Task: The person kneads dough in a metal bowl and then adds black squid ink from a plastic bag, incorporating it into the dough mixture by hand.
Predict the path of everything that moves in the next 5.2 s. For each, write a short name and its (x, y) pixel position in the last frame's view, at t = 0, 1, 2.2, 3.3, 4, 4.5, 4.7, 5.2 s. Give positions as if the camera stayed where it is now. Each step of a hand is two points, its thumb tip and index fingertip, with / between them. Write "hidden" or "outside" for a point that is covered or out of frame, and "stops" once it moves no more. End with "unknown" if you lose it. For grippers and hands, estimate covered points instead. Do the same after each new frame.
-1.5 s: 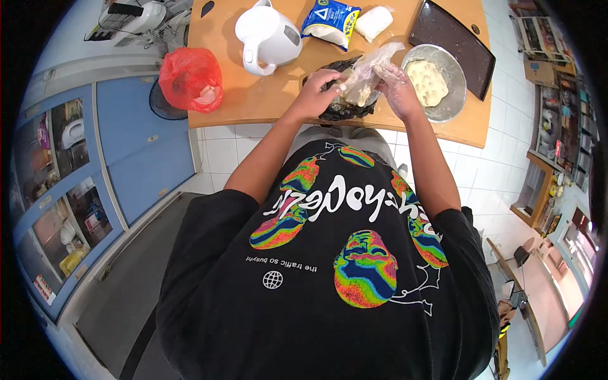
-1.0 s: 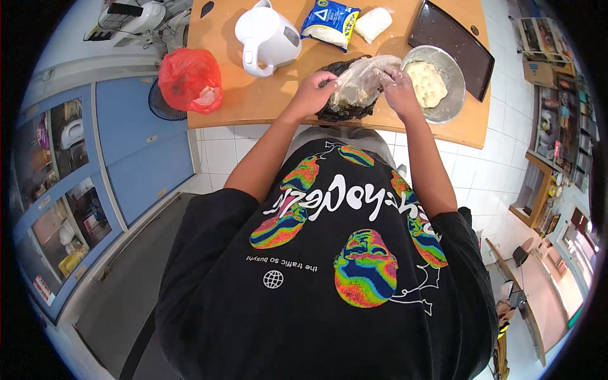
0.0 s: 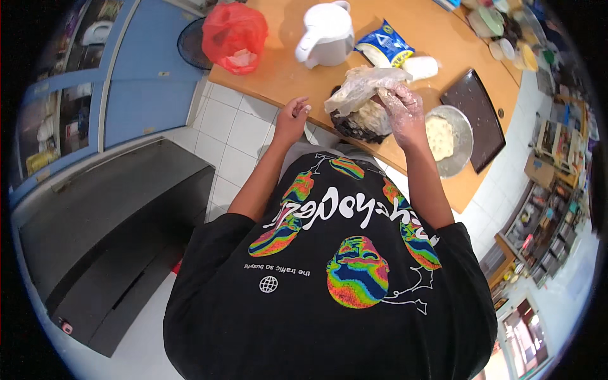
clear plastic bag: (361, 87) (244, 49) (255, 57) stops
butter-smeared clear plastic wrapper: (371, 116) hidden (374, 113) (395, 122) (389, 116) stops
black plastic bag with butter: (361, 116) (361, 116) (372, 111) (384, 127) stops
red plastic bag: (235, 38) (247, 39) (253, 45) stops
left hand: (308, 108)/(306, 100) (235, 63)/(241, 63) (348, 121)/(353, 96) (374, 105)/(381, 89) (373, 124)/(363, 97) (382, 119)/(369, 91) (381, 120)/(366, 93) (373, 116)/(361, 93)
right hand: (378, 93)/(373, 89) (262, 45)/(270, 44) (390, 121)/(391, 122) (409, 128)/(404, 118) (408, 111)/(406, 103) (405, 111)/(402, 104) (407, 114)/(404, 107) (400, 112)/(398, 107)

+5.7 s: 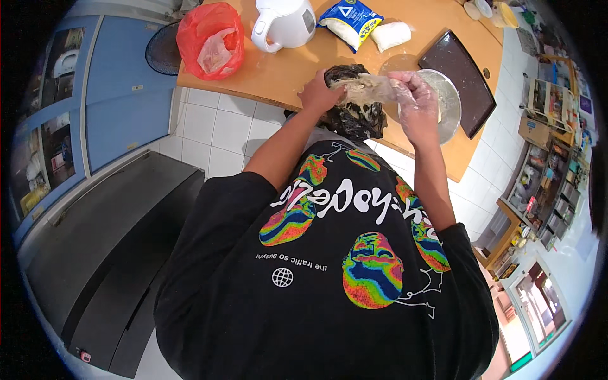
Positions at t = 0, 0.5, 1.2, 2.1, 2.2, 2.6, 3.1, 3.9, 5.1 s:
butter-smeared clear plastic wrapper: (369, 90) (387, 89) (398, 90) (381, 88) (380, 88) (382, 89) (383, 91) (388, 97) (387, 89)
left hand: (344, 91)/(325, 72) (343, 95)/(334, 68) (356, 103)/(351, 85) (357, 98)/(355, 95) (354, 98)/(352, 94) (351, 102)/(353, 91) (343, 107)/(345, 82) (348, 117)/(350, 91) (369, 101)/(367, 78)
right hand: (392, 85)/(387, 80) (426, 85)/(423, 75) (414, 82)/(411, 74) (403, 81)/(400, 72) (403, 81)/(399, 73) (408, 79)/(405, 75) (407, 81)/(403, 75) (400, 90)/(397, 84) (401, 83)/(396, 76)

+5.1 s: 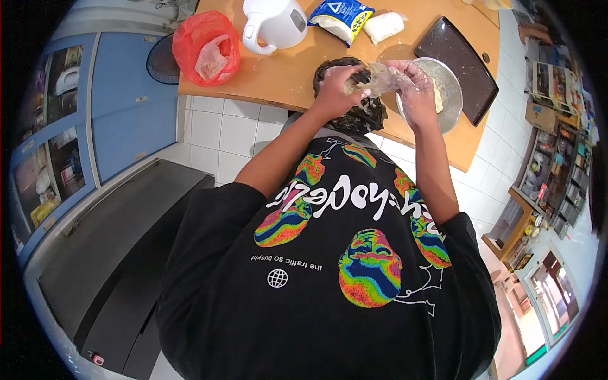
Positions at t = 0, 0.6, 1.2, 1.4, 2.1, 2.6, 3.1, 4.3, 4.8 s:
butter-smeared clear plastic wrapper: (380, 80) (343, 59) (200, 34) (199, 40) (222, 56) stops
black plastic bag with butter: (353, 103) (353, 103) (353, 103) (353, 103) (353, 103) (353, 103) (343, 91) (338, 89) (344, 80)
left hand: (365, 94)/(361, 72) (327, 79)/(319, 64) (208, 52)/(196, 38) (197, 61)/(186, 49) (205, 61)/(204, 60) (209, 87)/(194, 78) (327, 79)/(323, 60) (327, 59)/(335, 63) (330, 57)/(339, 61)
right hand: (393, 73)/(388, 66) (366, 51)/(358, 45) (211, 29)/(206, 26) (219, 24)/(215, 21) (230, 59)/(224, 51) (320, 88)/(324, 80) (358, 82)/(363, 76) (363, 77)/(365, 75) (373, 63)/(373, 61)

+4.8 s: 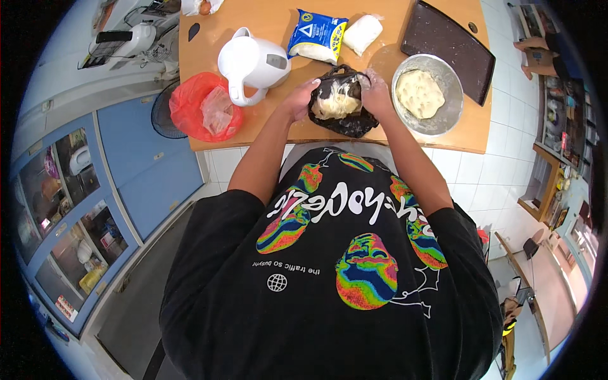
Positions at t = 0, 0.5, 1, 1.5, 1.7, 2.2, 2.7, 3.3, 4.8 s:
black plastic bag with butter: (341, 103) (333, 102) (337, 100) (332, 95) (334, 95) (332, 96) (331, 94) (331, 91) (333, 89)
left hand: (321, 83)/(331, 83) (313, 81)/(326, 82) (322, 82)/(331, 85) (328, 81)/(334, 88) (325, 80)/(334, 85) (316, 82)/(326, 84) (319, 80)/(329, 82) (319, 76)/(322, 75) (320, 71)/(323, 67)
right hand: (363, 77)/(363, 73) (347, 95)/(353, 86) (356, 83)/(356, 76) (344, 85)/(346, 80) (351, 88)/(353, 85) (347, 91)/(351, 85) (349, 79)/(351, 70) (340, 103)/(333, 91) (333, 105)/(327, 87)

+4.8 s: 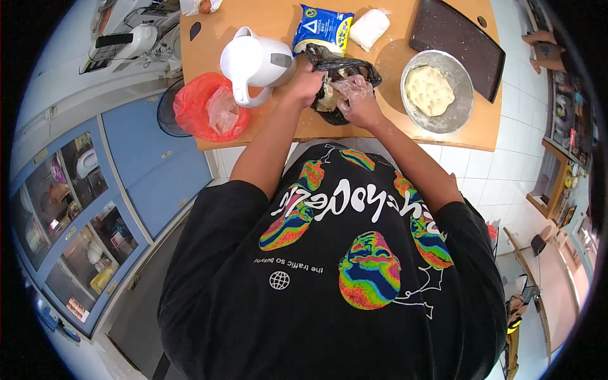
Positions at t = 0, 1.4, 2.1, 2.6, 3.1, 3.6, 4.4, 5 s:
left hand: (328, 68)/(330, 63) (327, 66)/(329, 61) (323, 63)/(324, 58) (323, 63)/(322, 56) (318, 66)/(316, 62) (318, 66)/(319, 72) (313, 62)/(319, 62) (313, 61)/(320, 61)
right hand: (341, 102)/(335, 85) (345, 113)/(339, 92) (350, 105)/(339, 85) (348, 105)/(336, 86) (354, 95)/(350, 83) (330, 93)/(332, 72) (327, 92)/(325, 72) (327, 86)/(325, 71)

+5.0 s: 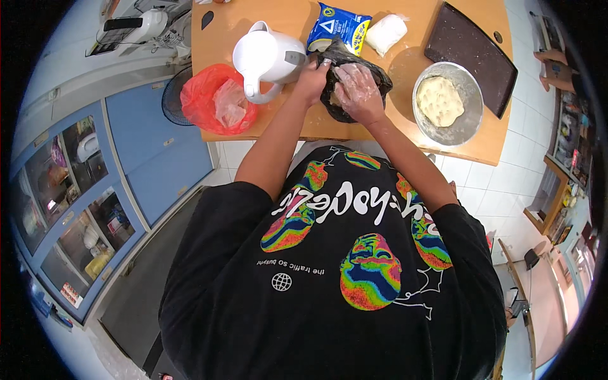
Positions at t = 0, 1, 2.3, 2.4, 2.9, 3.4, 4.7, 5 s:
left hand: (326, 60)/(333, 61) (325, 61)/(330, 58) (321, 59)/(323, 54) (322, 60)/(323, 55) (326, 91)/(323, 90) (323, 84)/(325, 84) (332, 79)/(338, 83) (330, 79)/(336, 81)
right hand: (339, 87)/(338, 72) (340, 99)/(338, 83) (353, 112)/(344, 96) (353, 109)/(346, 95) (346, 107)/(339, 94) (345, 102)/(347, 87) (361, 108)/(354, 96) (353, 102)/(350, 86)

